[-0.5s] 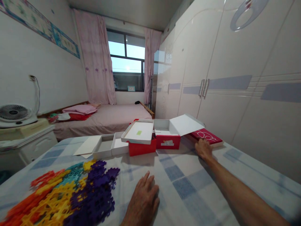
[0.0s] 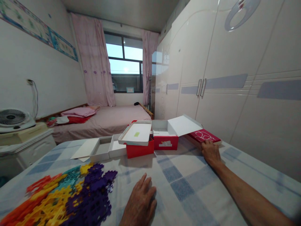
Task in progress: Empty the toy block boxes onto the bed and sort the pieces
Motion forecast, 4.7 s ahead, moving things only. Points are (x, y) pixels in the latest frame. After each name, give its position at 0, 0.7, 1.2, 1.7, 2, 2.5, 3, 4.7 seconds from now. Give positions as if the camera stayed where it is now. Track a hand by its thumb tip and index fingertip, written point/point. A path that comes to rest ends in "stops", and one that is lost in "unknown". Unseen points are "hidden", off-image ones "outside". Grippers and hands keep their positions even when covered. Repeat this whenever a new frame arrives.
magenta box lid with flower design: (205, 136) (205, 136) (205, 136) (214, 152) (226, 168) (226, 168) (226, 168) (258, 156)
shallow beige box base: (215, 143) (215, 143) (215, 143) (211, 164) (224, 187) stops
left hand: (150, 200)/(155, 192) (148, 200)/(154, 191) (149, 199)/(154, 190) (149, 199)/(154, 189) (150, 199)/(154, 191) (149, 199)/(154, 191) (166, 209)/(172, 199) (193, 188)/(190, 173)
right hand: (205, 147)/(203, 146) (208, 145)/(208, 145) (207, 147)/(208, 147) (232, 182)/(231, 181) (256, 209)/(252, 194) unknown

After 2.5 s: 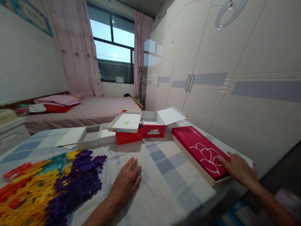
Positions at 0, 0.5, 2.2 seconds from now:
magenta box lid with flower design: (201, 149) (201, 150) (222, 136)
left hand: (137, 175)/(141, 169) (151, 181)/(157, 174) (174, 163)/(173, 153)

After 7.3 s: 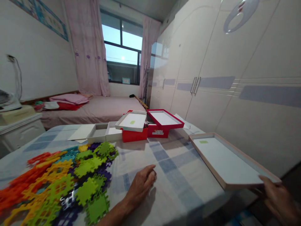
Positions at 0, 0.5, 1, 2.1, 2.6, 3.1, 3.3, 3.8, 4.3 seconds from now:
pile of colorful interlocking toy blocks: (66, 179) (66, 179) (66, 179) (71, 178) (85, 176) (90, 172) (92, 173) (89, 176) (93, 177)
left hand: (155, 171)/(158, 167) (154, 174)/(158, 169) (136, 185)/(144, 172) (105, 185)/(97, 165) (83, 153)/(85, 146) (61, 158)/(52, 154) (75, 156)/(66, 149) (118, 159)/(119, 151) (80, 141)/(74, 142)

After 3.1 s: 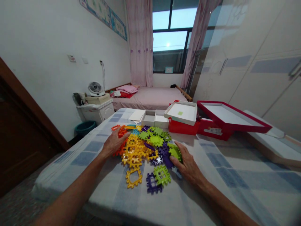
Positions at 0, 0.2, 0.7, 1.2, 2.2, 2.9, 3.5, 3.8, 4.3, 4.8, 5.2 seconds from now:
pile of colorful interlocking toy blocks: (146, 149) (147, 151) (146, 153) (147, 153) (152, 156) (152, 156) (155, 160) (153, 157) (153, 156) stops
left hand: (129, 132)/(123, 128) (137, 133)/(131, 126) (169, 147)/(170, 139) (138, 122)/(134, 122) (166, 131)/(166, 129) (159, 127)/(156, 128) (186, 146)/(186, 138) unknown
right hand: (172, 155)/(174, 142) (171, 157)/(173, 143) (172, 155)/(174, 142) (172, 155)/(174, 143) (175, 152)/(177, 142) (176, 150)/(180, 140) (186, 145)/(185, 139) (185, 145)/(185, 139) (184, 145)/(184, 139) (182, 147)/(185, 139) (174, 166)/(177, 143)

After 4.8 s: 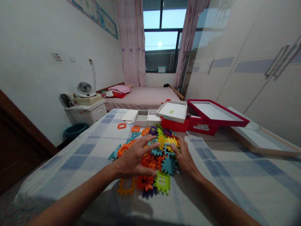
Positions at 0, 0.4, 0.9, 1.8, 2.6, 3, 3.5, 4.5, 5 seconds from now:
pile of colorful interlocking toy blocks: (148, 155) (148, 153) (147, 154) (151, 155) (155, 153) (152, 154) (153, 154) (155, 155) (154, 156)
left hand: (156, 173)/(161, 145) (158, 177)/(161, 151) (128, 127)/(128, 127) (124, 181)/(130, 144) (147, 141)/(146, 128) (132, 128)/(135, 131) (133, 130)/(136, 133) stops
right hand: (173, 144)/(176, 136) (166, 162)/(169, 140) (180, 144)/(180, 137) (176, 148)/(178, 137) (171, 145)/(172, 135) (168, 202)/(157, 163) (174, 150)/(173, 138) (182, 151)/(182, 148) (180, 153)/(179, 145)

